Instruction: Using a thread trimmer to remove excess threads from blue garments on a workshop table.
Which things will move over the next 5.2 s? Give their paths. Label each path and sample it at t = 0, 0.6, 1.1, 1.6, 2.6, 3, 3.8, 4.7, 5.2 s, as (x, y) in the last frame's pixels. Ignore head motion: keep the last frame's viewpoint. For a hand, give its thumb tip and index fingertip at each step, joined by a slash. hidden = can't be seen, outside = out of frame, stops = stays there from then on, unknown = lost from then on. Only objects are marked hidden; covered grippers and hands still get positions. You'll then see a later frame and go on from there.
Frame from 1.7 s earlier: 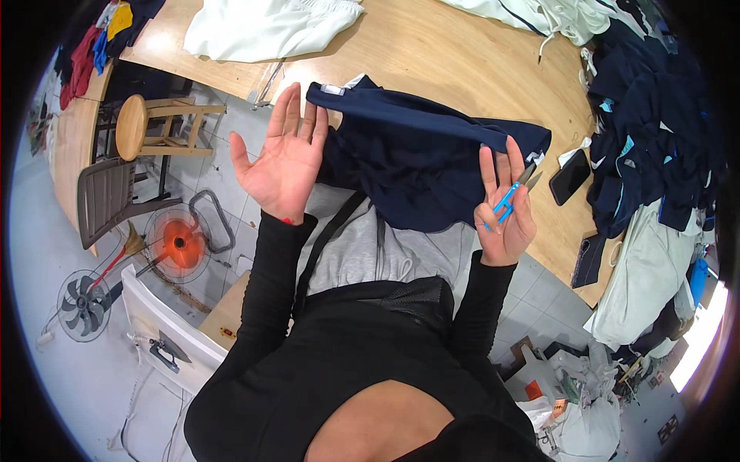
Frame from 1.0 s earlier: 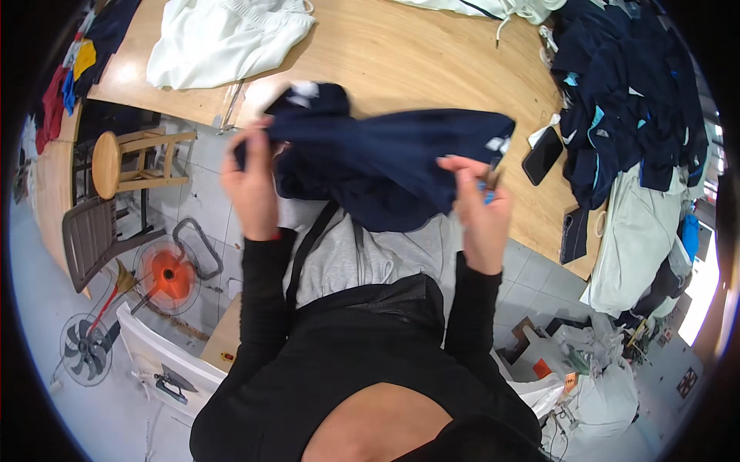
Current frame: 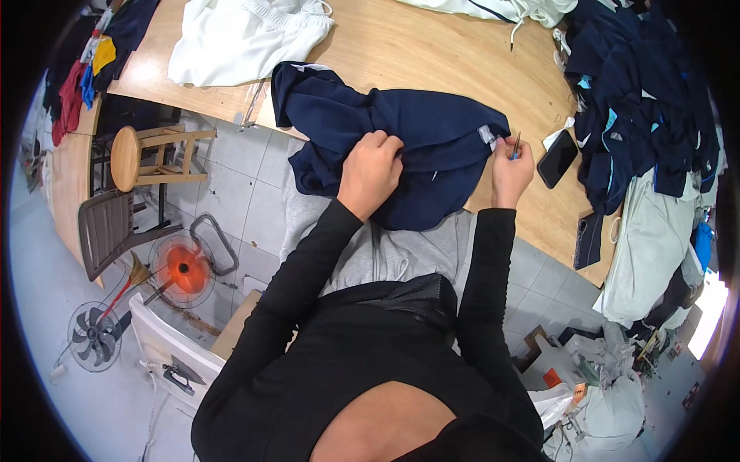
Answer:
navy blue shorts with white trim: (399, 144) (387, 151) (382, 151) (384, 150) (368, 171) (395, 161) (392, 150) (383, 149) outside
blue-handled thread snips: (516, 149) (510, 157) (501, 158) (502, 153) (519, 190) (517, 193) (518, 195) (587, 203) (690, 229)
left hand: (401, 160)/(398, 145) (378, 164)/(375, 164) (355, 173)/(359, 172) (356, 182)/(363, 175) (260, 143)/(271, 155) (305, 140)/(333, 126) (365, 167)/(384, 140) (265, 100)/(264, 88) unknown
right hand: (500, 141)/(506, 141) (491, 142)/(493, 143) (480, 147)/(485, 138) (480, 142)/(483, 141) (500, 189)/(496, 185) (527, 177)/(514, 152) (530, 182)/(515, 142) (563, 179)/(564, 167) (708, 221)/(714, 206)

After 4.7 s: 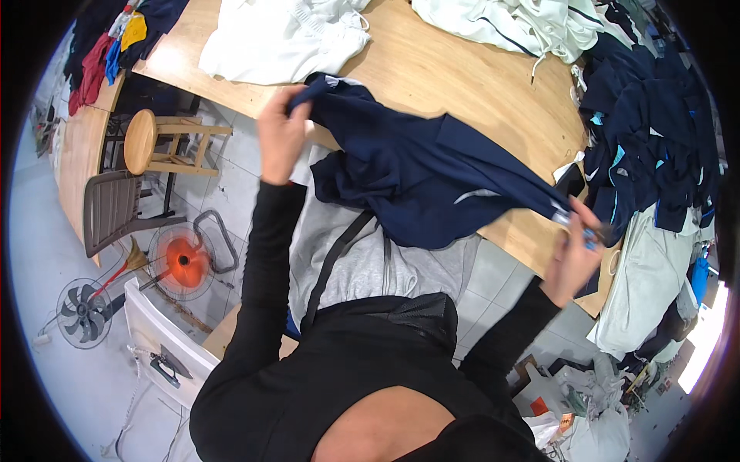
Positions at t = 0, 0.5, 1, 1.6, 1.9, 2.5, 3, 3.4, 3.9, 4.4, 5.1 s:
navy blue shorts with white trim: (410, 167) (491, 31) (438, 134) (438, 134) (433, 143) (423, 195) (434, 172) (416, 180) (399, 182) (395, 179) (406, 204)
blue-handled thread snips: (593, 238) (687, 266) (570, 277) (557, 249) (540, 208) (509, 193) (550, 240) (517, 239) (521, 236) (520, 235) (557, 226)
right hand: (574, 214)/(575, 203) (704, 259)/(712, 245) (557, 272)/(554, 265) (545, 239)/(541, 233) (525, 197)/(529, 199) (497, 176)/(492, 184) (528, 223)/(544, 209) (492, 226)/(504, 228) (497, 222)/(509, 222) (512, 218)/(517, 211) (548, 224)/(547, 210)

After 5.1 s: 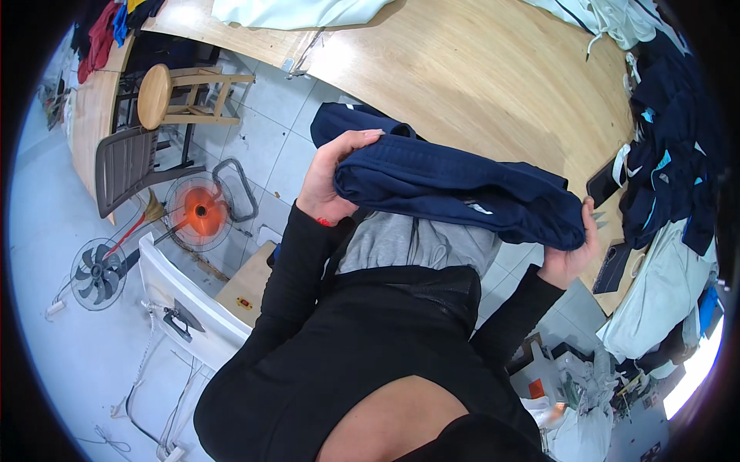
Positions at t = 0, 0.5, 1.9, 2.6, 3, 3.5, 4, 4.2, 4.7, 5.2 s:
navy blue shorts with white trim: (451, 185) (471, 185) (448, 155) (452, 158) (443, 146) (433, 137) (470, 163) (423, 142) (440, 155) (431, 132)
blue-handled thread snips: (594, 217) (592, 210) (408, 277) (547, 172) (515, 148) (548, 171) (561, 179) (508, 191) (501, 158) (482, 165)
left hand: (369, 136)/(386, 137) (463, 178)/(464, 152) (447, 173)/(427, 105) (428, 145)/(417, 87) (384, 121)/(403, 100) (315, 108)/(321, 82) (453, 141)/(465, 125) (416, 101)/(438, 85) (474, 160)/(471, 97) (453, 122)/(442, 79)
right hand: (586, 213)/(586, 198) (580, 196)/(578, 183) (399, 252)/(388, 224) (511, 156)/(513, 145) (494, 134)/(499, 128) (523, 148)/(530, 146) (538, 159)/(550, 147) (488, 159)/(501, 147) (481, 147)/(488, 143) (437, 161)/(456, 150)

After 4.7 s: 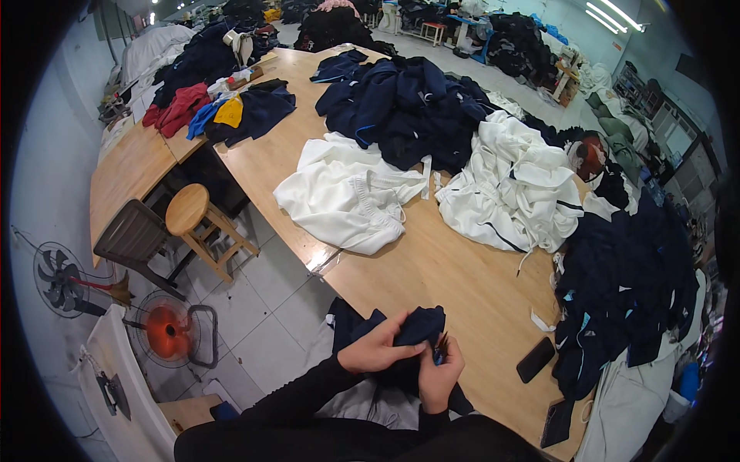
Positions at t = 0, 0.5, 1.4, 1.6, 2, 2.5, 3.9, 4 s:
navy blue shorts with white trim: (399, 352) (395, 338) (405, 346) (396, 353) (402, 363) (402, 362) (406, 366) (407, 367)
blue-handled thread snips: (439, 349) (427, 355) (454, 352) (442, 352) (451, 369) (477, 355) (442, 362) (445, 362)
left hand: (421, 348)/(424, 312) (411, 327)/(408, 301) (396, 342)/(396, 298) (380, 326)/(387, 289) (387, 348)/(398, 336) (407, 382)/(395, 374) (415, 353)/(434, 332) (421, 354)/(441, 332)
right hand: (427, 343)/(432, 340) (397, 351)/(410, 345) (437, 345)/(441, 344) (425, 343)/(434, 338) (429, 373)/(435, 369) (460, 343)/(458, 357) (420, 360)/(419, 361) (422, 359)/(424, 356)

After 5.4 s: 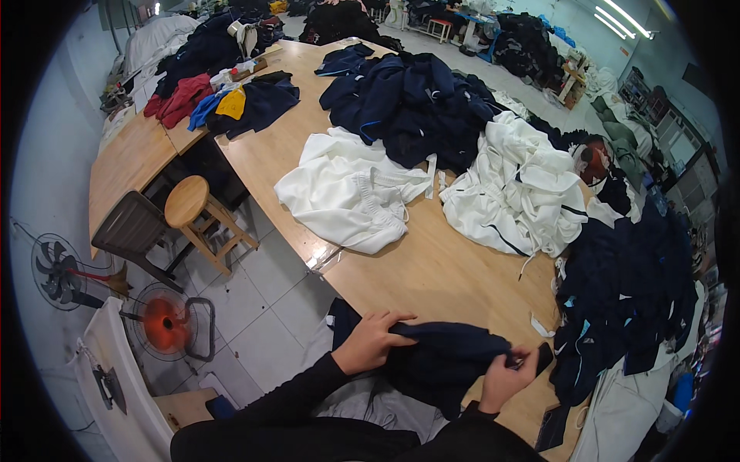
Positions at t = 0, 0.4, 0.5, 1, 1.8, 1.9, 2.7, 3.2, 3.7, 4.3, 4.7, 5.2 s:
navy blue shorts with white trim: (434, 358) (415, 352) (410, 352) (454, 348) (451, 304) (446, 316) (455, 324) (457, 326) (466, 324) (469, 342) (461, 350) (452, 346)
blue-handled thread snips: (516, 362) (486, 376) (486, 376) (599, 401) (480, 395) (476, 405) (492, 390) (491, 390) (490, 389) (499, 396) stops
left hand: (391, 347)/(417, 343) (367, 317)/(377, 276) (366, 313)/(370, 279) (388, 278)/(418, 246) (354, 312)/(354, 285) (347, 326)/(349, 298) (393, 348)/(406, 332) (415, 379)/(429, 370) (412, 354)/(416, 352) (434, 364)/(439, 361) (431, 365)/(436, 354) (402, 341)/(410, 314)
right hand: (499, 358)/(510, 355) (461, 378)/(480, 371) (459, 383)/(480, 369) (589, 374)/(605, 366) (466, 387)/(481, 377) (463, 392)/(472, 388) (490, 377)/(487, 377) (489, 376)/(487, 379) (490, 375)/(488, 378) (496, 384)/(487, 381) stops

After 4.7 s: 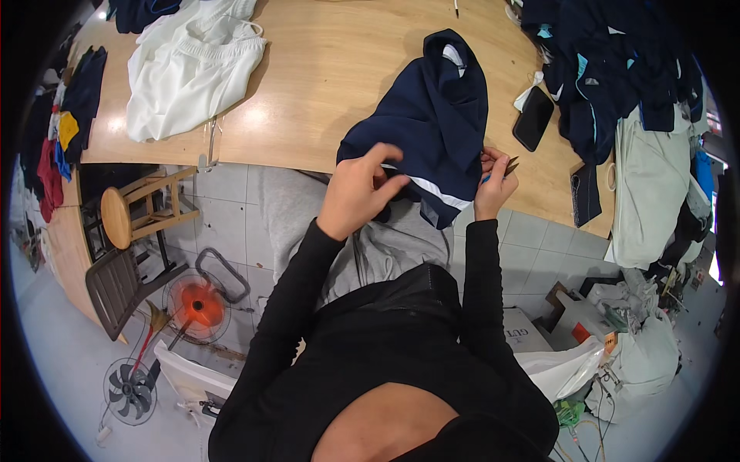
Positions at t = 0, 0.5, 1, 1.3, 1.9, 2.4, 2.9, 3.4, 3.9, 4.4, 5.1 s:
navy blue shorts with white trim: (428, 133) (411, 133) (408, 136) (405, 135) (403, 133) (381, 143) (379, 152) (389, 142) stops
blue-handled thread snips: (503, 170) (502, 171) (504, 168) (506, 168) (486, 167) (479, 167) (495, 171) (477, 168) stops
left hand: (395, 175)/(393, 157) (339, 166)/(329, 127) (342, 174)/(322, 130) (324, 159)/(299, 131) (361, 177)/(348, 160) (273, 159)/(288, 153) (262, 166)/(272, 179) (286, 157)/(279, 150) (395, 183)/(391, 177) (413, 194)/(407, 182) (293, 168)/(294, 159)
right hand: (506, 156)/(486, 149) (504, 156)/(485, 150) (503, 155)/(485, 148) (502, 156)/(485, 149) (464, 149)/(473, 143) (479, 142)/(471, 134) (495, 147)/(488, 138) (477, 155)/(467, 142) (476, 150)/(455, 135) (471, 150)/(449, 134) (479, 150)/(457, 135)

